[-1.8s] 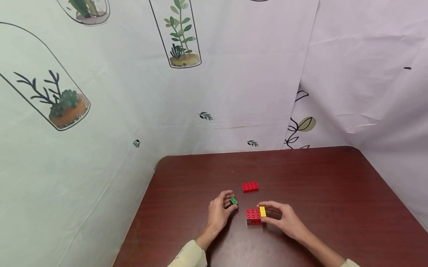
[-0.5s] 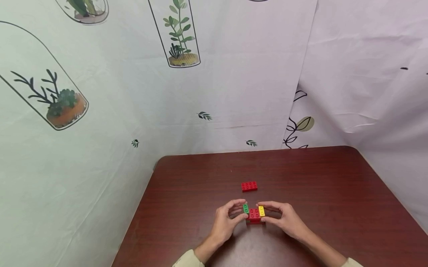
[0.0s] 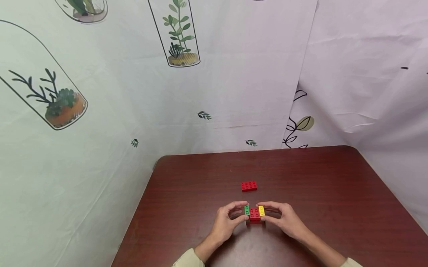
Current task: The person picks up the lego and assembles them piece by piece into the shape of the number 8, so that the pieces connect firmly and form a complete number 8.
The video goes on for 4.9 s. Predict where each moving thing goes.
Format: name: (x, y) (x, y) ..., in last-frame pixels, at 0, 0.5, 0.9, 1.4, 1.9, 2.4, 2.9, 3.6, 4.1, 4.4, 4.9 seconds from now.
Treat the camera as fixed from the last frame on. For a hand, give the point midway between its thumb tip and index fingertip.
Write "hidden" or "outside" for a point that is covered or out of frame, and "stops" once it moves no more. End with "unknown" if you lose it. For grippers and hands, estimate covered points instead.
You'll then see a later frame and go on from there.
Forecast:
right hand: (257, 214) (257, 214) (257, 214) (258, 214) (257, 215) (261, 204) (256, 186) (252, 185) (252, 186) (253, 187) (259, 194)

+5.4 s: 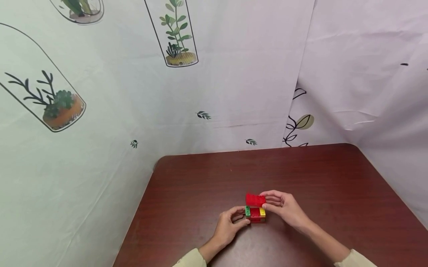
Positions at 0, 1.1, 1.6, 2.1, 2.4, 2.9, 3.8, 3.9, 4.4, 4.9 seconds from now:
left hand: (247, 218) (247, 217) (247, 217) (247, 217) (245, 212) stops

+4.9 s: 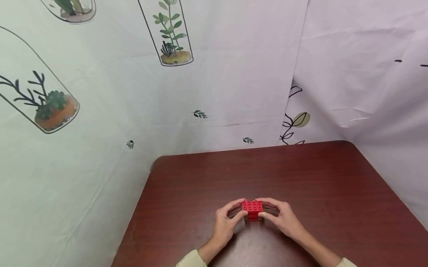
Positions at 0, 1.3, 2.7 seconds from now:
red 2x4 lego brick: (252, 207) (252, 207) (250, 183)
red, yellow and green lego assembly: (253, 217) (253, 216) (252, 198)
left hand: (244, 208) (243, 212) (243, 194)
right hand: (255, 209) (258, 213) (256, 194)

